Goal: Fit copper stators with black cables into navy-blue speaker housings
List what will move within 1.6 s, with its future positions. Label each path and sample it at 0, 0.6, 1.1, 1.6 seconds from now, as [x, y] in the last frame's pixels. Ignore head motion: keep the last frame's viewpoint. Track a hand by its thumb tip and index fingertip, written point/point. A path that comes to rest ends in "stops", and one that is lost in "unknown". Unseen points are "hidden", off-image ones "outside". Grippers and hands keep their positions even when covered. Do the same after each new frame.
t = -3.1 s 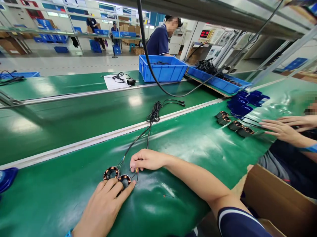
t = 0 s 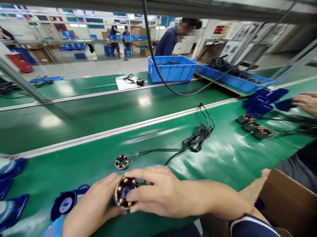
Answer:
navy-blue speaker housing: [67, 203] [67, 203] [88, 190] [125, 162]
left hand: [125, 207]/[130, 180] [123, 207]/[126, 160] [79, 202]/[83, 180] [119, 165]/[120, 162]
right hand: [132, 214]/[127, 199] [132, 216]/[123, 194] [122, 168]/[119, 164] [125, 165]/[124, 159]

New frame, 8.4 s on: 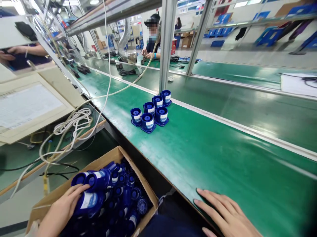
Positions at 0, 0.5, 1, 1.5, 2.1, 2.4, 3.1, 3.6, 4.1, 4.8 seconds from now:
navy-blue speaker housing: [99, 178] [223, 140] [251, 140] [222, 122] [221, 125] [200, 114] [175, 99] stops
navy-blue speaker housing: [80, 180] [183, 132] [200, 132] [204, 132] [207, 138] [189, 122] [168, 107] stops
navy-blue speaker housing: [90, 201] [219, 160] [237, 162] [237, 162] [237, 162] [237, 162] [239, 160] [226, 143] [207, 121] [187, 105]
navy-blue speaker housing: hidden [205, 164] [221, 156] [221, 156] [221, 156] [221, 156] [216, 156] [218, 161] [193, 133] [181, 114]
left hand: [78, 195]/[87, 186] [189, 142]/[206, 154] [205, 129]/[202, 122] [211, 133]/[215, 122] [231, 133]/[228, 115] [208, 117]/[208, 105] [221, 165]/[243, 141] [229, 172]/[256, 155] [218, 133]/[218, 112] [199, 108]/[195, 89]
right hand: [204, 226]/[195, 203] [262, 191]/[260, 175] [273, 151]/[265, 138] [219, 124]/[223, 111] [259, 121]/[250, 118] [262, 127]/[252, 124] [263, 180]/[241, 147] [245, 139]/[229, 125] [272, 127]/[254, 123] [244, 136]/[237, 133]

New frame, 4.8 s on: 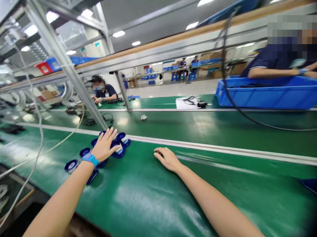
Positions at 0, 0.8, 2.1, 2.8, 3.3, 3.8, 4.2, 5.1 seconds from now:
navy-blue speaker housing: hidden hidden hidden outside [104, 179] [143, 161] [142, 165] [136, 153]
navy-blue speaker housing: hidden hidden hidden outside [81, 195] [131, 170] [125, 167] [126, 168]
navy-blue speaker housing: hidden hidden hidden outside [114, 199] [150, 183] [151, 186] [151, 186]
navy-blue speaker housing: hidden hidden hidden hidden [92, 226] [131, 191] stops
left hand: [120, 145]/[117, 131] outside outside outside [72, 222]/[97, 206] [132, 174]/[142, 160] [125, 167]/[131, 158] [122, 170]/[131, 158]
right hand: [156, 153]/[155, 152] [123, 234]/[115, 221] [125, 236]/[119, 222] [123, 235]/[115, 222] [127, 216]/[125, 191] [153, 189]/[150, 168] [144, 172]/[135, 156] [129, 153]/[135, 144]

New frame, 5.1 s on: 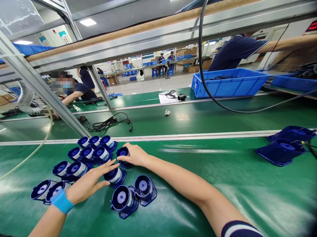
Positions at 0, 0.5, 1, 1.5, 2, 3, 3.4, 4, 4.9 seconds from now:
navy-blue speaker housing: [124, 157] [125, 162] [96, 172] [92, 171] stops
navy-blue speaker housing: [115, 176] [102, 187] [86, 200] [79, 193] stops
navy-blue speaker housing: [145, 189] [145, 189] [145, 189] [140, 170] [138, 176] [121, 144] stops
navy-blue speaker housing: [124, 201] [124, 201] [124, 201] [132, 214] [133, 203] [117, 157] stops
left hand: [111, 181]/[119, 164] [129, 172]/[129, 156] [102, 183]/[101, 163] [133, 227]/[137, 197] [140, 216]/[136, 174] [122, 151]/[120, 138] [66, 205]/[54, 183] unknown
right hand: [117, 159]/[122, 147] [140, 145]/[139, 142] [140, 156]/[139, 152] [135, 182]/[131, 163] [136, 167]/[129, 162] [140, 162]/[139, 154] [141, 176]/[138, 167] [138, 190]/[137, 178] [136, 188]/[136, 177]

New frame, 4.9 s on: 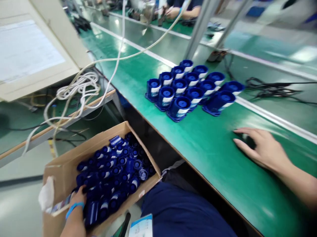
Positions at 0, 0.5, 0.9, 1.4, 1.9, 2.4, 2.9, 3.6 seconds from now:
navy-blue speaker housing: hidden hidden hidden outside [302, 128] [268, 120] [252, 116] [263, 99]
navy-blue speaker housing: hidden hidden hidden [259, 125] [239, 123] [226, 127] [224, 130] [252, 124]
right hand: [234, 141]/[233, 132] [241, 136]/[239, 129] [259, 136]/[257, 127] outside [281, 130]/[280, 106] [255, 118]/[254, 107] [250, 107]/[246, 103] outside

